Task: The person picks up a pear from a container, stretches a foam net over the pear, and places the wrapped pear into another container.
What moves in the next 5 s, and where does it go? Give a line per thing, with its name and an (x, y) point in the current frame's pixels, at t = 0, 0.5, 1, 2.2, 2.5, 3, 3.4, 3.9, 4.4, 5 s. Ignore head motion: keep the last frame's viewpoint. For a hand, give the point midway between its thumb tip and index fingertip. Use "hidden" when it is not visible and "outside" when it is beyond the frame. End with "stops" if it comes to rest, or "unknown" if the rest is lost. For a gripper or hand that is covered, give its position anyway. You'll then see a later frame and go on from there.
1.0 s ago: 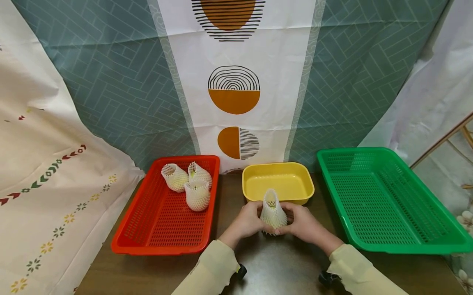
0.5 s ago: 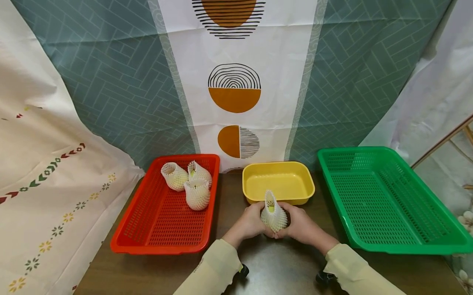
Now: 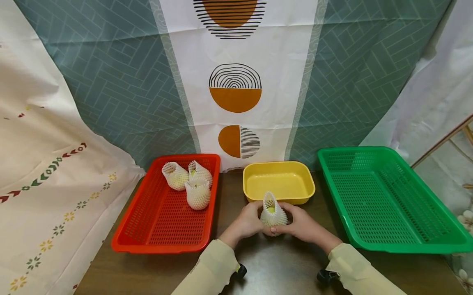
pear in white foam net: (273, 215) (273, 215) (271, 201) (268, 182) (266, 182) (264, 172) stops
left hand: (273, 223) (272, 226) (271, 212) (252, 185) (251, 184) (256, 178) (256, 178) (256, 178) (252, 173) (257, 175)
right hand: (270, 217) (270, 220) (271, 207) (269, 188) (268, 187) (267, 181) (267, 181) (267, 185) (270, 174) (265, 177)

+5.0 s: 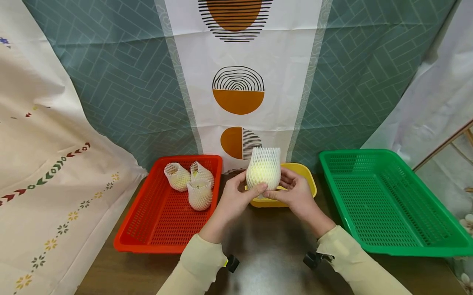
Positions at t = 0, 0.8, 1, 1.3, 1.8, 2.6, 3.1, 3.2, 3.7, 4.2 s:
pear in white foam net: (264, 170) (249, 172) (243, 174) (228, 173) (192, 166) (165, 168) (162, 177) (164, 180) (171, 186) (177, 190)
left hand: (259, 176) (252, 177) (245, 178) (228, 176) (193, 167) (166, 168) (164, 178) (165, 181) (170, 186) (176, 190)
right hand: (267, 178) (255, 180) (248, 181) (237, 183) (219, 200) (208, 212) stops

